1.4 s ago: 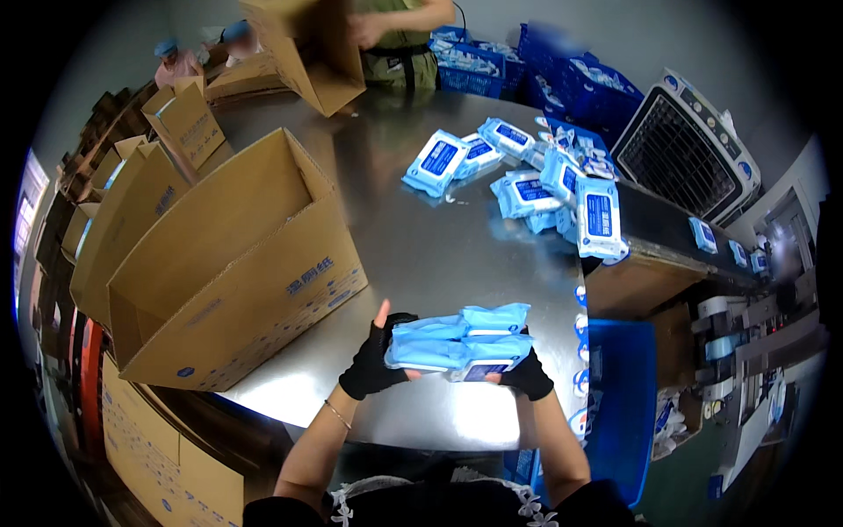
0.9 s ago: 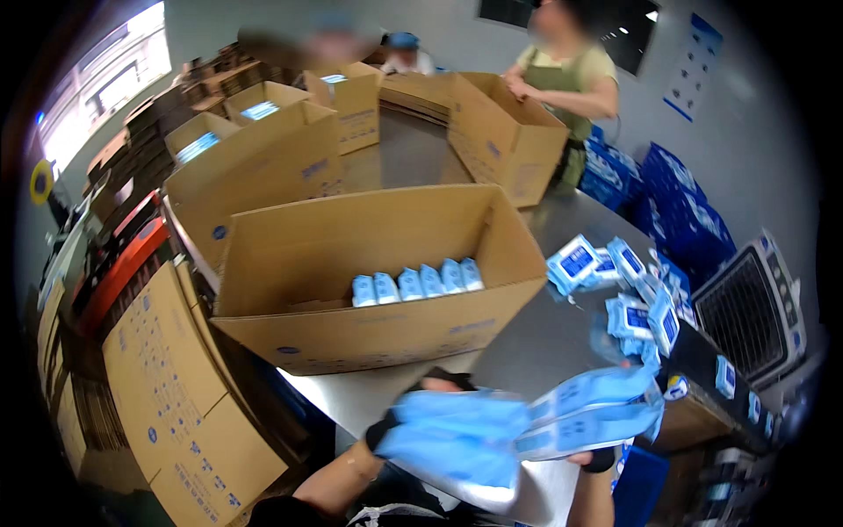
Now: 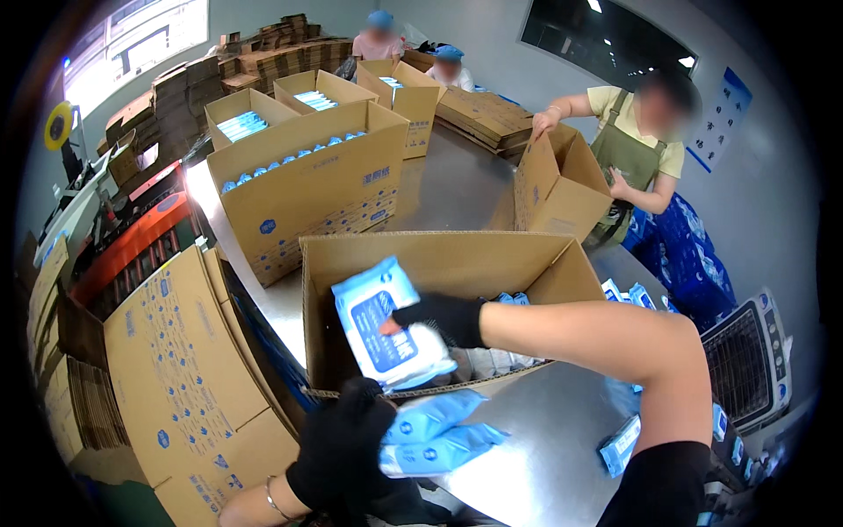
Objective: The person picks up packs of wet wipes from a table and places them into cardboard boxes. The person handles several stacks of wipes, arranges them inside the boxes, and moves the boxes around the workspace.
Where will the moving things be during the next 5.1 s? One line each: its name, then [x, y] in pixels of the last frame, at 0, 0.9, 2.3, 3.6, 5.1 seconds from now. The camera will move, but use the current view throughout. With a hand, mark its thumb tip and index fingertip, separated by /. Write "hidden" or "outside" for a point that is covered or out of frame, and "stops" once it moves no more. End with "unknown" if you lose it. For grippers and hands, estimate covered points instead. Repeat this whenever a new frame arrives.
stack of blue wet wipe packs: [390, 324] hidden [410, 343] stops
stack of blue wet wipe packs: [435, 433] [420, 254] [360, 353] stops
stack of blue wet wipe packs: hidden hidden hidden [617, 424] [542, 305]
stack of blue wet wipe packs: hidden hidden hidden [680, 358] [378, 470]
left hand: [406, 459]/[387, 410] [404, 371]/[388, 279] [378, 400]/[371, 376] [673, 361]/[673, 348] [383, 490]/[402, 435]
right hand: [378, 334]/[367, 319] [461, 388]/[423, 228] [719, 329]/[720, 321] [606, 438]/[602, 411] [531, 299]/[522, 288]

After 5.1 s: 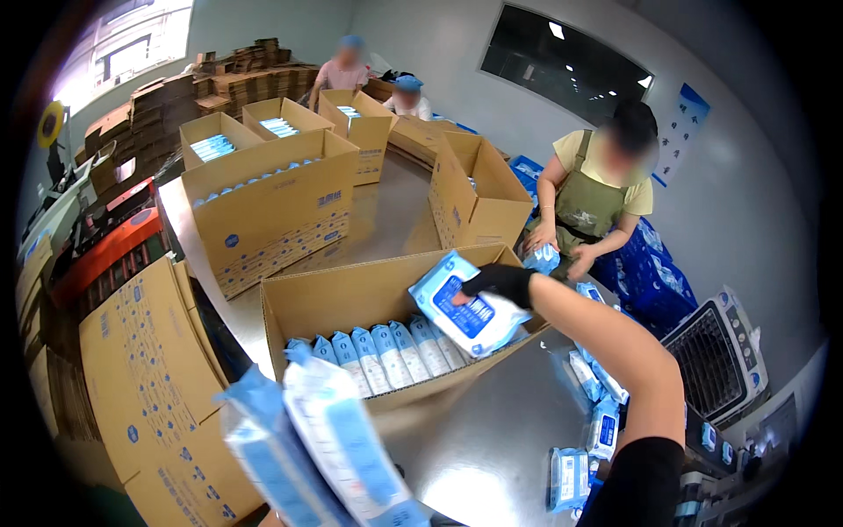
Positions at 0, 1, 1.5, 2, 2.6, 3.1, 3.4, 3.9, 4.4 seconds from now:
stack of blue wet wipe packs: [469, 304] [496, 291] stops
stack of blue wet wipe packs: [323, 445] [439, 327] [448, 296] stops
blue wet wipe pack: [569, 478] [569, 478] [567, 461] [600, 452] [606, 430] [611, 440] [611, 440] [600, 441] [554, 459]
blue wet wipe pack: [605, 430] [605, 430] [605, 430] [605, 430] [576, 445] [576, 495] [535, 469] [541, 459] [506, 462]
blue wet wipe pack: hidden hidden hidden [575, 371] [535, 404] [553, 389] [540, 400] [568, 455] [527, 452]
left hand: [326, 463]/[347, 421] [419, 310]/[464, 310] [486, 284]/[498, 272] [561, 351]/[579, 335] [537, 391]/[549, 395] [556, 387]/[552, 384] [545, 396]/[538, 394] [574, 452]/[560, 438] [507, 475]/[549, 442]
right hand: [460, 300]/[455, 293] [643, 360]/[639, 363] [535, 494]/[577, 468] [586, 473]/[581, 464] [593, 445]/[591, 433] [594, 492]/[589, 481] [564, 468]/[554, 473] [585, 460]/[568, 450] [496, 475]/[499, 465]

